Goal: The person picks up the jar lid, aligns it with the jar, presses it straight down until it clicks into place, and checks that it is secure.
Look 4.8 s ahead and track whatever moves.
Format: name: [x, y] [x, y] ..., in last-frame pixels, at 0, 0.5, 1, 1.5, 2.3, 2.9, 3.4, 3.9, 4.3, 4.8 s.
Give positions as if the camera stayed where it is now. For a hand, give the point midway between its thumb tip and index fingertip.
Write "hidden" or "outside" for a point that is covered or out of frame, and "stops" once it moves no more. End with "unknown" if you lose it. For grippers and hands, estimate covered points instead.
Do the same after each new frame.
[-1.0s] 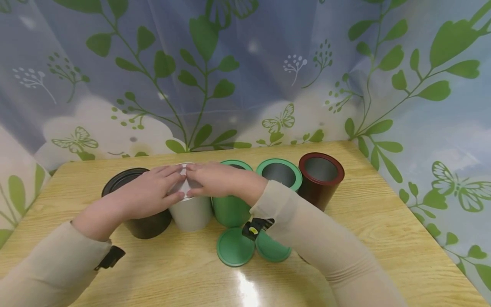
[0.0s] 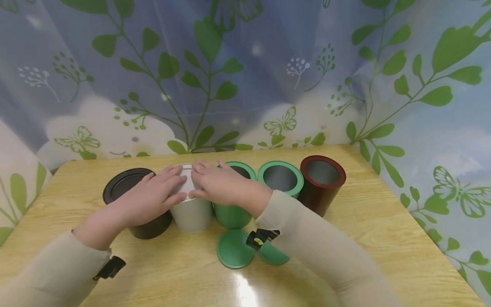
left hand: [191, 184] [188, 193] [188, 194] [189, 194] [190, 196] [190, 194] [192, 194] [192, 193] [193, 191] [195, 189]

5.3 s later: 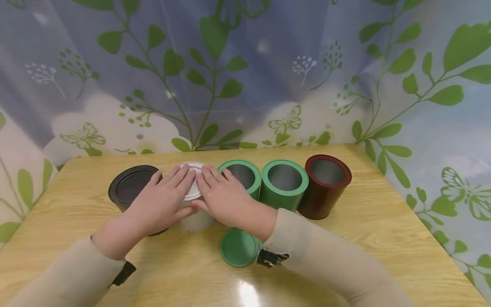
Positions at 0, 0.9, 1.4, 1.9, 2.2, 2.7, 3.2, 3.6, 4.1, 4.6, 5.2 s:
green round lid: [239, 246] [239, 246] [239, 246] [239, 246] [239, 246] [239, 246] [238, 247] [238, 250] [236, 246] [233, 239] [235, 235]
left hand: [199, 189] [192, 206] [196, 219] [209, 236] [216, 245] [224, 246] [231, 247] [234, 250] [233, 249] [230, 244] [229, 240]
right hand: [198, 187] [196, 203] [200, 218] [213, 234] [222, 241] [240, 240] [246, 244] [244, 245] [242, 243] [241, 241] [242, 238]

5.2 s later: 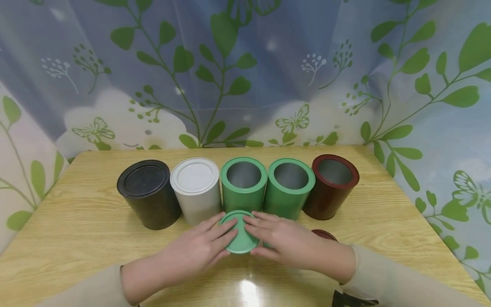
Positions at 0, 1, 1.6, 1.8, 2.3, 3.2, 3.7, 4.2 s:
green round lid: [240, 232] [242, 216] [244, 203] [245, 199] [245, 193] [245, 181] [245, 179] [245, 176]
left hand: [234, 237] [236, 223] [238, 209] [238, 206] [241, 200] [243, 188] unknown
right hand: [247, 235] [251, 222] [252, 208] [252, 205] [252, 198] [252, 186] [251, 182] unknown

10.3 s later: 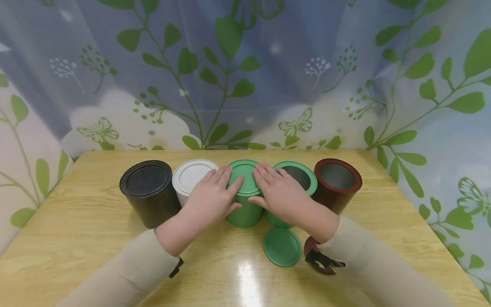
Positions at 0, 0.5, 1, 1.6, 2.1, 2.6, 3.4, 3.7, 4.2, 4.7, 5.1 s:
left hand: [242, 189] [245, 191] [248, 188] [248, 187] [245, 191] [237, 190] [244, 204] [244, 204] [240, 203] [251, 191] [253, 187]

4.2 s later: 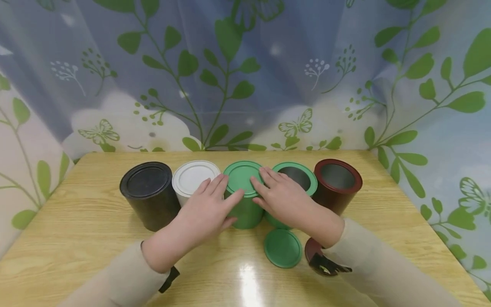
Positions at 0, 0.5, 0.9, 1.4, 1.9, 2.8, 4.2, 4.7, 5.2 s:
left hand: [240, 203] [251, 191] [253, 188] [254, 188] [250, 189] [248, 189] [241, 188] [242, 204] [249, 232]
right hand: [253, 189] [253, 189] [254, 187] [252, 187] [255, 188] [250, 189] [247, 190] [258, 208] [275, 231]

